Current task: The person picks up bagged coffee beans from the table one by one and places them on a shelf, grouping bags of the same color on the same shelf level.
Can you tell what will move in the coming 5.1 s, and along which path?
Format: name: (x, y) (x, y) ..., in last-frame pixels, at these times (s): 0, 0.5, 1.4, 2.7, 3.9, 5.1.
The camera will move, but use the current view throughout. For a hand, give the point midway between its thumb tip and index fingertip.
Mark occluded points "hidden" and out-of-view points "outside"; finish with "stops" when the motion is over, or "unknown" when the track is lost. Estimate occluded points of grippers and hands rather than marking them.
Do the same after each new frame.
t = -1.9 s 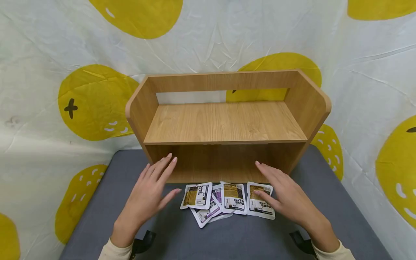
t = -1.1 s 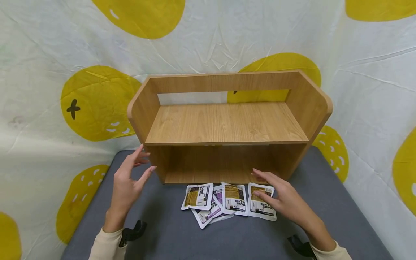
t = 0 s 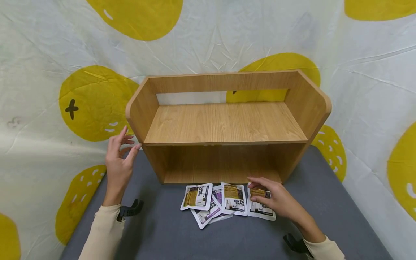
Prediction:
brown and white coffee bag: (261, 202) (261, 202) (261, 201) (260, 194) (259, 187) (246, 153)
right hand: (252, 190) (261, 192) (264, 196) (264, 190) (264, 183) (254, 147)

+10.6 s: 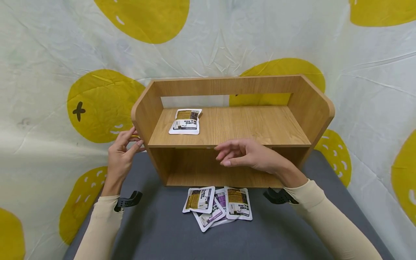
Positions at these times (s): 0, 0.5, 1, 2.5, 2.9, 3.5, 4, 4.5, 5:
right hand: (224, 158) (233, 174) (240, 182) (245, 195) (243, 201) (243, 205) (243, 197) (246, 189) (245, 197)

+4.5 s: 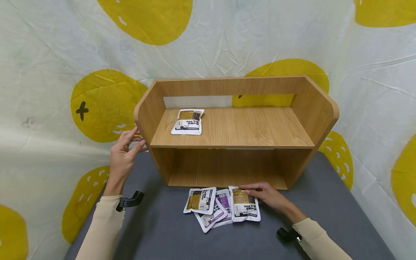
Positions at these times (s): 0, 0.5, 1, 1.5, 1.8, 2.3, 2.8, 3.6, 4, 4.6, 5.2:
brown and white coffee bag: (244, 204) (243, 206) (243, 207) (242, 203) (241, 198) (239, 195) (236, 188) (234, 177) (234, 170) (231, 159) (232, 148)
right hand: (247, 190) (247, 198) (246, 198) (247, 194) (247, 192) (246, 187) (244, 181) (243, 171) (242, 164) (241, 152) (242, 141)

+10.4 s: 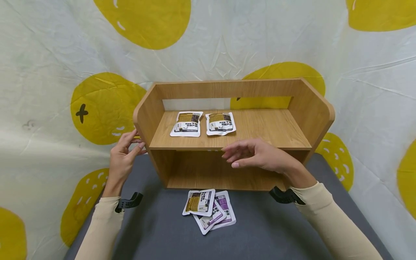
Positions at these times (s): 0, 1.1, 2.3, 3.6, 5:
brown and white coffee bag: (200, 202) (200, 202) (200, 202) (198, 204) (194, 208)
right hand: (232, 160) (222, 180) (213, 189) (208, 194) (193, 199)

